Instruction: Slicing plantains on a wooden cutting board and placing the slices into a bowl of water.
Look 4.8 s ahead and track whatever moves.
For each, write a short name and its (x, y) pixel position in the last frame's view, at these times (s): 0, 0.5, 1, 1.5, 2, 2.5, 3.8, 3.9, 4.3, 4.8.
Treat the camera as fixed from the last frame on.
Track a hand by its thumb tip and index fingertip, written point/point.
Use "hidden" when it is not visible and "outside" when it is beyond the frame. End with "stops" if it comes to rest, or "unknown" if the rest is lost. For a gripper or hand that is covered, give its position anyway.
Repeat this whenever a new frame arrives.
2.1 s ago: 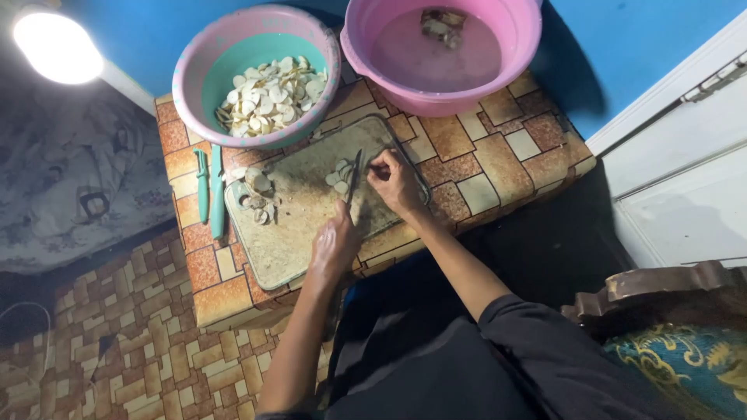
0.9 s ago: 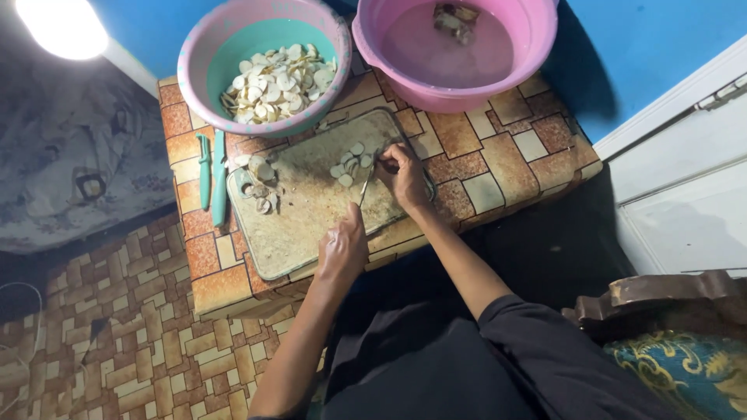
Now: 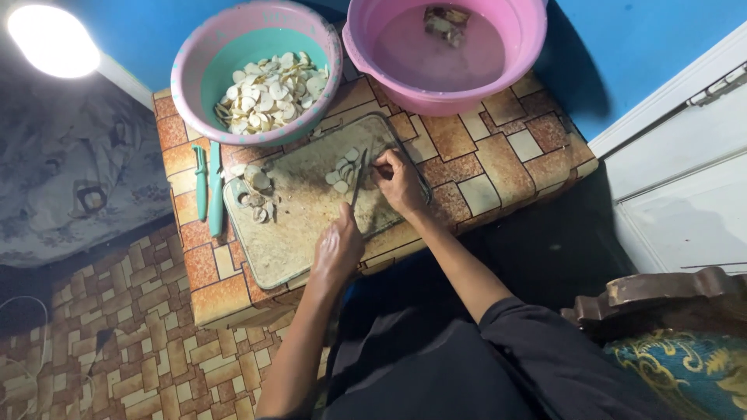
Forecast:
large dark-bladed knife: (355, 192) (360, 192) (355, 181) (353, 217) (350, 202) (360, 196) (362, 191) (363, 187) (365, 177) (361, 193)
left hand: (355, 238)/(352, 224) (355, 235)/(354, 220) (372, 224)/(354, 199) (346, 269)/(350, 235) (345, 254)/(348, 229) (352, 244)/(354, 225) (354, 232)/(352, 218) (357, 229)/(356, 216) (363, 213)/(357, 197) (361, 239)/(350, 213)

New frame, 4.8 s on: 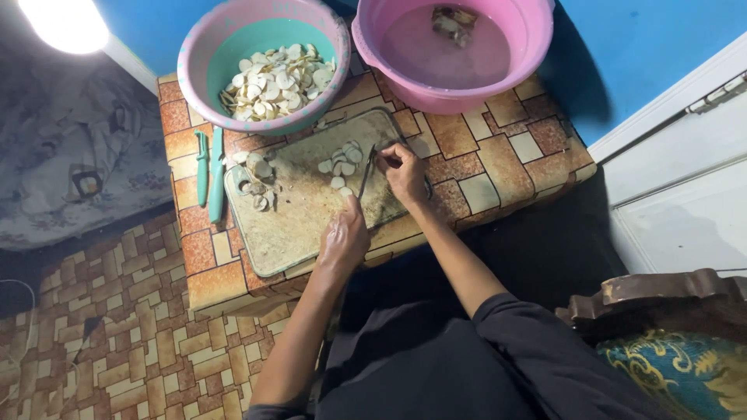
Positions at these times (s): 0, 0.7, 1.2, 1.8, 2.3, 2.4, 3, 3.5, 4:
large dark-bladed knife: (363, 186) (365, 180) (363, 173) (367, 188) (364, 190) (365, 189) (367, 174) (321, 207) (301, 205)
left hand: (361, 231)/(351, 204) (360, 223)/(360, 210) (376, 210)/(361, 196) (361, 232)/(362, 220) (355, 229)/(357, 219) (353, 227)/(356, 217) (373, 207)/(363, 188) (324, 222)/(326, 212) (311, 223)/(311, 215)
right hand: (376, 158)/(380, 155) (378, 155)/(380, 154) (380, 155)/(380, 152) (382, 155)/(393, 148) (382, 160)/(390, 151) (382, 161)/(390, 152) (384, 160)/(391, 153) (360, 166)/(363, 149) (313, 195)/(320, 155)

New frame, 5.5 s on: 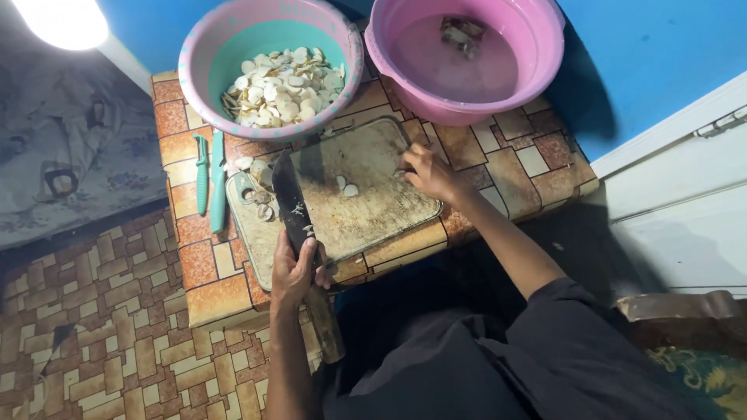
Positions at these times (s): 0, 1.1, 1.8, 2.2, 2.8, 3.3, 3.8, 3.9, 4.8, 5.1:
large dark-bladed knife: (298, 222) (246, 238) (260, 248) (282, 236) (280, 241) (285, 224) (291, 225) (290, 228) (332, 209) (351, 201)
few leftover plantain slices: (348, 188) (337, 196) (343, 193) (286, 90) hidden hidden hidden hidden hidden hidden
thick green plantain chunk: hidden hidden hidden hidden (457, 33) (455, 33) (446, 53) (444, 46) (372, 163) (377, 165)
left hand: (310, 239)/(307, 234) (263, 253)/(258, 244) (279, 266)/(275, 263) (299, 256)/(293, 257) (276, 262)/(272, 249) (297, 239)/(282, 233) (302, 240)/(297, 245) (300, 243)/(293, 240) (340, 248)/(336, 232) (350, 240)/(351, 223)
right hand: (407, 176)/(405, 167) (336, 207)/(329, 198) (340, 206)/(335, 196) (280, 138)/(269, 78) (463, 119)/(465, 124) (466, 41)/(461, 11) (462, 61)/(446, 30) (447, 56)/(442, 37) (372, 171)/(371, 158) (369, 166)/(371, 158)

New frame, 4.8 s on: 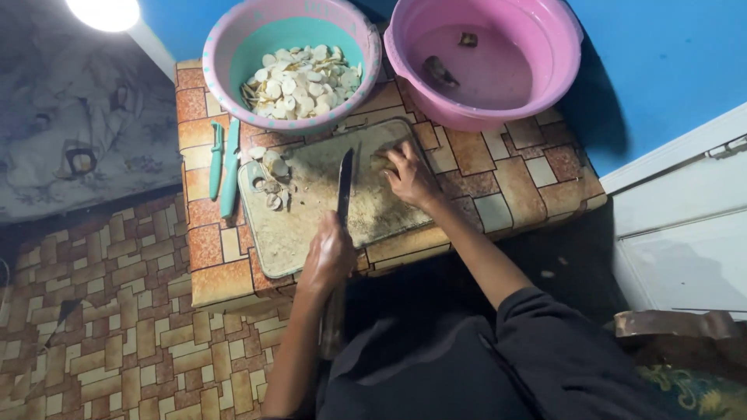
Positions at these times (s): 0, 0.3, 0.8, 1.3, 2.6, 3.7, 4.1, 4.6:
large dark-bladed knife: (342, 204) (361, 198) (365, 200) (367, 172) (363, 197) (371, 183) (368, 197) (374, 175)
left hand: (347, 243)/(344, 228) (357, 237)/(359, 220) (375, 248)/(360, 231) (368, 205)/(360, 194) (363, 241)/(358, 226) (390, 223)/(372, 209) (374, 248)/(367, 227) (378, 215)/(372, 202)

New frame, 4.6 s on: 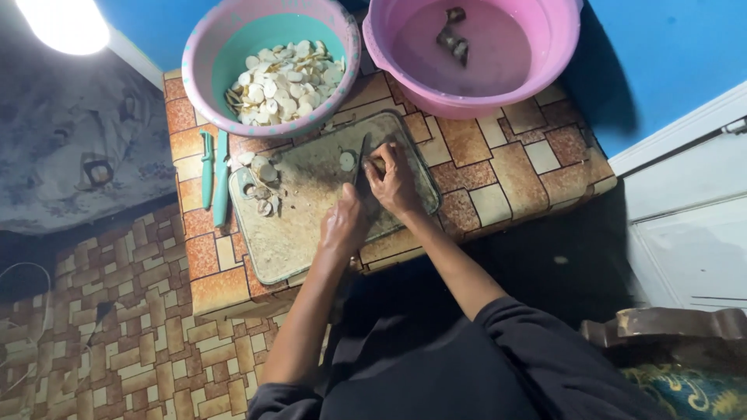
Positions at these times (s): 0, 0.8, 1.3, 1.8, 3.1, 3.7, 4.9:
large dark-bladed knife: (356, 175) (355, 178) (354, 196) (357, 181) (354, 195) (359, 170) (363, 179)
left hand: (362, 216)/(356, 203) (360, 219)/(351, 207) (352, 245)/(352, 228) (359, 225)/(355, 210) (347, 248)/(347, 226) (349, 210)/(349, 194) (377, 224)/(360, 207)

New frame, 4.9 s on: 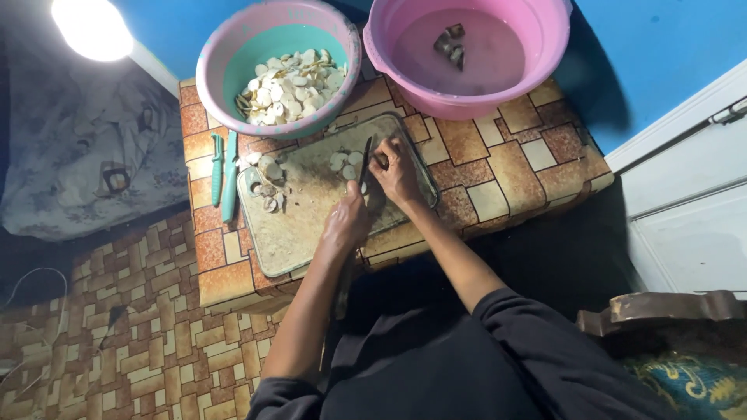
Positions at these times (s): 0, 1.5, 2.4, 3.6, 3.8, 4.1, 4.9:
large dark-bladed knife: (362, 174) (356, 183) (358, 178) (357, 170) (360, 186) (361, 190) (371, 166)
left hand: (375, 217)/(359, 200) (356, 229)/(354, 209) (365, 219)/(352, 196) (365, 212)/(346, 190) (361, 231)/(356, 211) (370, 235)/(357, 218) (379, 207)/(368, 191)

